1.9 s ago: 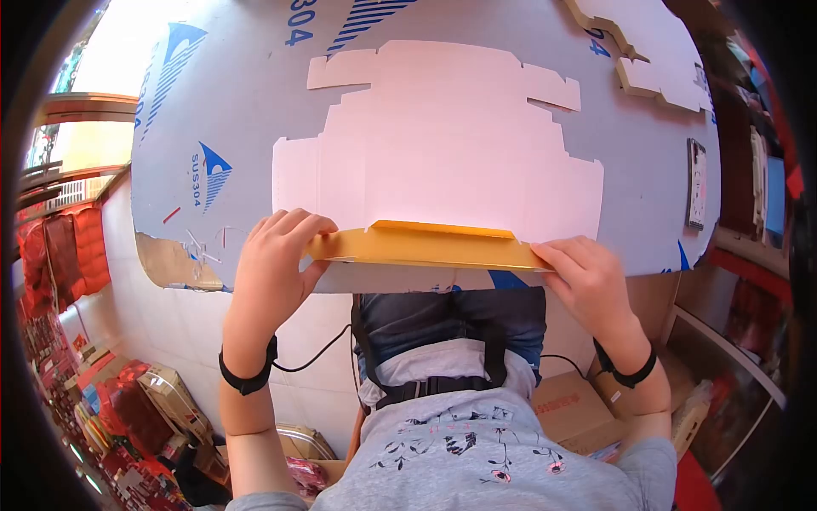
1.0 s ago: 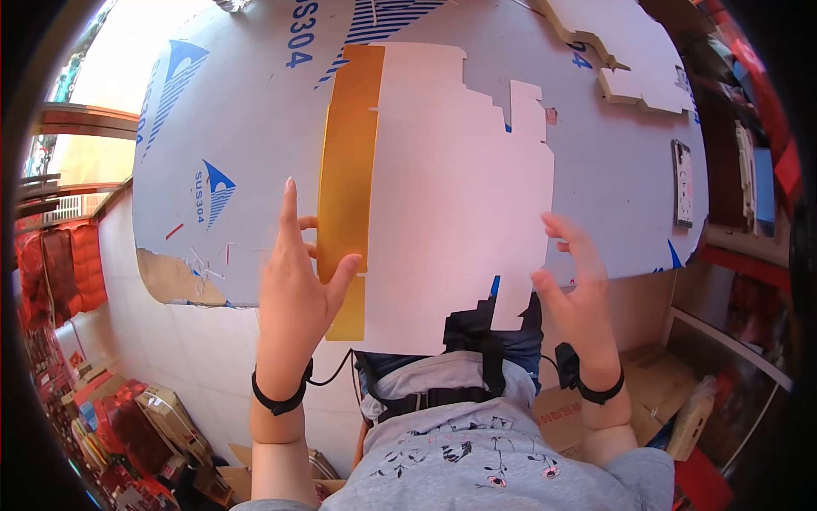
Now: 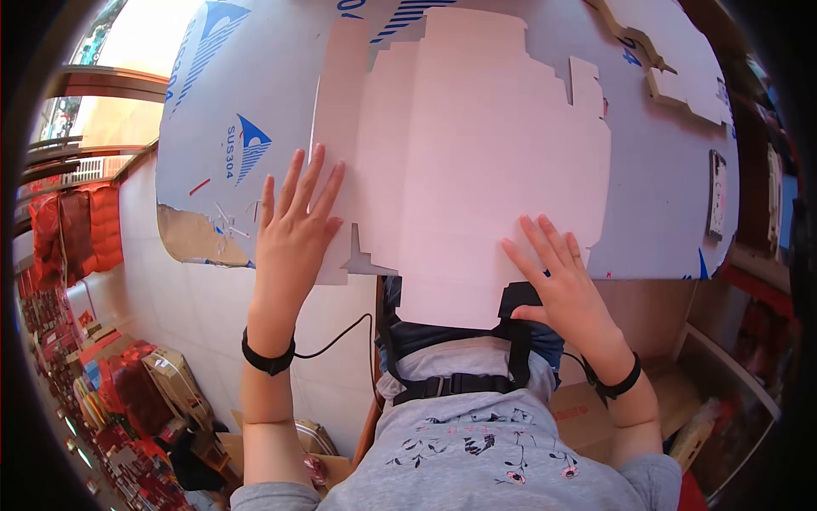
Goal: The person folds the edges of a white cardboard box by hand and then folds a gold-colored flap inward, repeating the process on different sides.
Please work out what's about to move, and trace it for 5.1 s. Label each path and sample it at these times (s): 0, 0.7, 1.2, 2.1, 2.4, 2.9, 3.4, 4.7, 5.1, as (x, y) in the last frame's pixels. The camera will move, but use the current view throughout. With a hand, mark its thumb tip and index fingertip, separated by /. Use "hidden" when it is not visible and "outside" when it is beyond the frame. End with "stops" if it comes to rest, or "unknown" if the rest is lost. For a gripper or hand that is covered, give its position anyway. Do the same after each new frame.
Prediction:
white and gold cardboard box blank: (462, 156) (458, 151) (461, 160) (462, 165) (462, 169) (461, 170) stops
left hand: (342, 221)/(328, 166) (421, 302)/(425, 230) (453, 296)/(462, 227) (460, 287)/(467, 230) (459, 286)/(468, 235) (459, 277)/(469, 232) (459, 277)/(469, 230) (428, 280)/(450, 235) (429, 283)/(453, 233)
right hand: (517, 317)/(503, 243) (534, 303)/(521, 231) (482, 301)/(475, 236) (477, 280)/(476, 234) (478, 284)/(479, 237) (480, 277)/(481, 234) (485, 276)/(484, 234) (519, 277)/(512, 232) (511, 281)/(506, 236)

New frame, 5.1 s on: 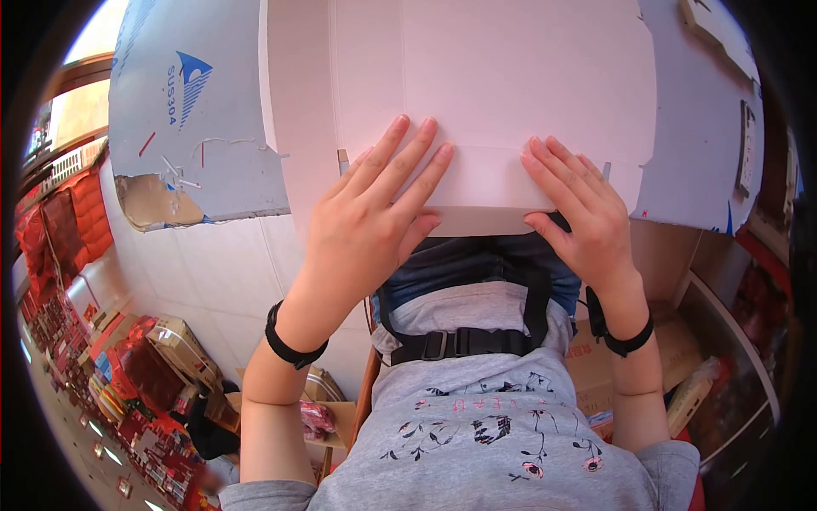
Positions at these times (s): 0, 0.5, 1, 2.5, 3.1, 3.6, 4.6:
white and gold cardboard box blank: (465, 74) (465, 67) (463, 73) (464, 77) (467, 79) (470, 85) (473, 102)
left hand: (423, 219)/(453, 149) (456, 214)/(484, 153) (460, 210)/(478, 156) (473, 199)/(473, 146) (472, 211)/(477, 156) (475, 222)/(478, 168) (474, 244)/(481, 204)
right hand: (531, 215)/(525, 155) (508, 220)/(511, 153) (499, 211)/(502, 158) (491, 198)/(494, 144) (499, 216)/(500, 160) (507, 226)/(505, 171) (547, 238)/(546, 199)

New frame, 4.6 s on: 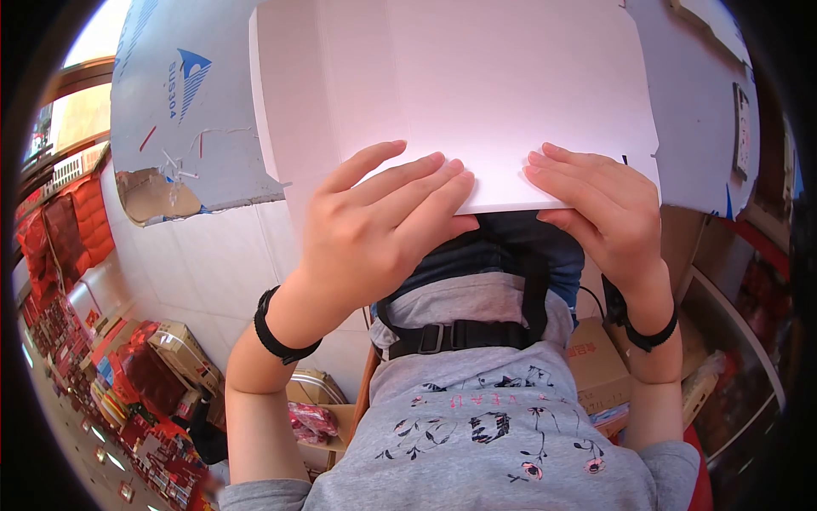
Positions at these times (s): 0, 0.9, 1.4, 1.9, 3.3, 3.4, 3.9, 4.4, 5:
white and gold cardboard box blank: (457, 79) (472, 69) (468, 57) (470, 51) (470, 19) (468, 21) (466, 24) (464, 20) (467, 17)
left hand: (465, 219)/(469, 176) (447, 223)/(454, 173) (413, 209)/(453, 144) (413, 204)/(460, 133) (463, 201)/(458, 174) (469, 196)/(455, 171) (468, 186)/(453, 169) (438, 172)/(441, 163) (447, 172)/(440, 160)
right hand: (540, 213)/(535, 171) (564, 213)/(564, 179) (533, 207)/(518, 121) (514, 205)/(475, 173) (518, 199)/(532, 182) (516, 198)/(529, 181) (519, 186)/(529, 178) (545, 177)/(556, 163) (489, 173)/(528, 162)

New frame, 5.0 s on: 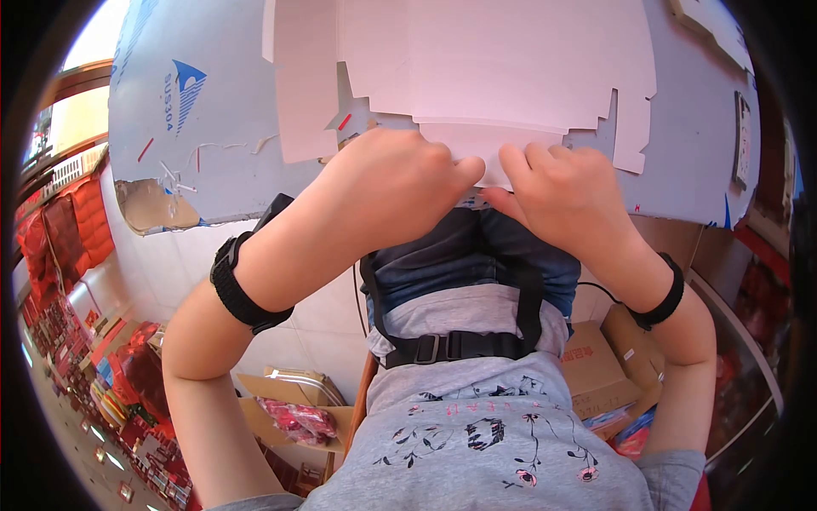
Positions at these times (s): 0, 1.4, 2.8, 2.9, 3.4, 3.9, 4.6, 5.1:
white and gold cardboard box blank: (465, 31) (466, 38) (454, 11) (449, 11) (447, 21) (461, 28) (477, 14) (478, 4)
left hand: (443, 190)/(436, 178) (414, 196)/(410, 198) (449, 131)/(412, 43) (480, 182)/(506, 93) (507, 227)/(510, 135) (503, 217)/(508, 130) (477, 135)/(511, 86) (464, 100)/(483, 68)
right hand: (486, 190)/(524, 180) (558, 211)/(565, 195) (520, 100)/(544, 114) (518, 96)/(546, 109) (528, 92)/(552, 102) (541, 172)/(542, 119) (541, 142)/(528, 104) (543, 103)/(553, 83)

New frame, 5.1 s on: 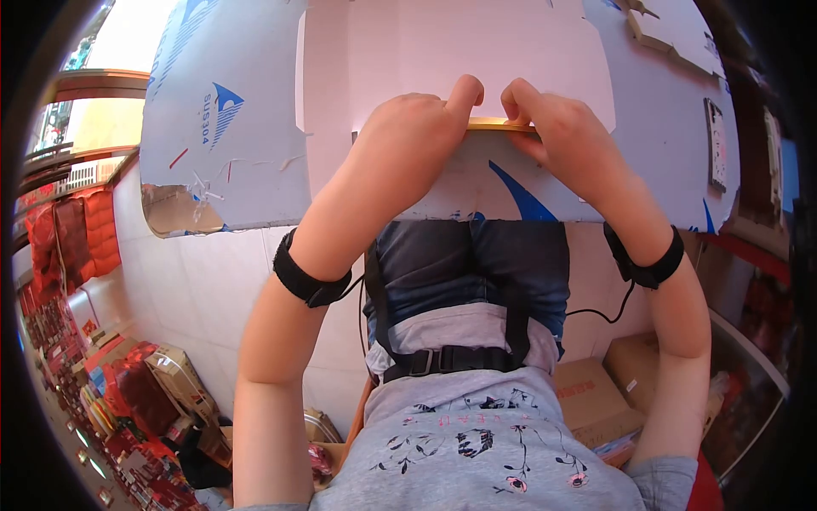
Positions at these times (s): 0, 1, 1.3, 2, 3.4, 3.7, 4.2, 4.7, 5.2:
white and gold cardboard box blank: (457, 54) (459, 32) (458, 28) (460, 23) (461, 31) (458, 25) (510, 90) (440, 131) (443, 128)
left hand: (449, 130)/(462, 104) (459, 116)/(466, 74) (453, 116)/(453, 71) (464, 123)/(452, 72) (372, 125)/(389, 82) (375, 130)/(387, 87) (346, 95)/(295, 50) (384, 194)/(369, 123) (400, 214)/(389, 131)
right hand: (512, 129)/(515, 111) (501, 108)/(500, 76) (494, 110)/(493, 68) (502, 115)/(497, 64) (552, 122)/(543, 76) (558, 131)/(557, 103) (471, 204)/(457, 160) (482, 244)/(474, 158) (543, 183)/(571, 108)

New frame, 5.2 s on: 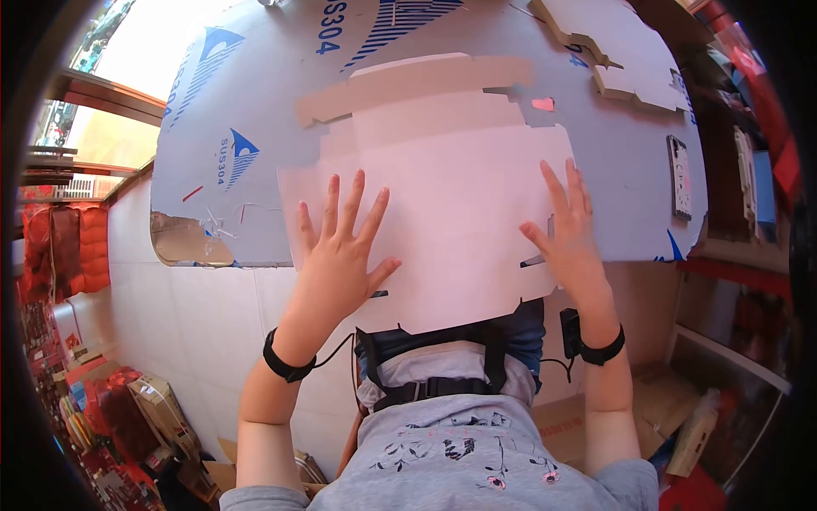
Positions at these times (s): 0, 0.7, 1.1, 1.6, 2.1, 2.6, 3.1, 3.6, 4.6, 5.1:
white and gold cardboard box blank: (429, 189) (437, 186) (414, 220) (442, 146) (432, 137) stops
left hand: (392, 261)/(385, 191) (420, 327)/(450, 295) (304, 312)/(317, 316) (277, 211)/(306, 163) (427, 290)/(435, 236) (431, 293)/(440, 248) (437, 284)/(432, 272) (434, 282)/(428, 272) (425, 270)/(409, 265) (420, 269)/(400, 266)
right hand: (513, 233)/(535, 167) (555, 144)/(560, 101) (557, 121)/(548, 122) (589, 194)/(590, 167) (476, 289)/(457, 244) (476, 282)/(470, 261) (470, 277)/(469, 264) (472, 276)/(481, 267) (484, 267)/(499, 251) (485, 262)/(502, 253)

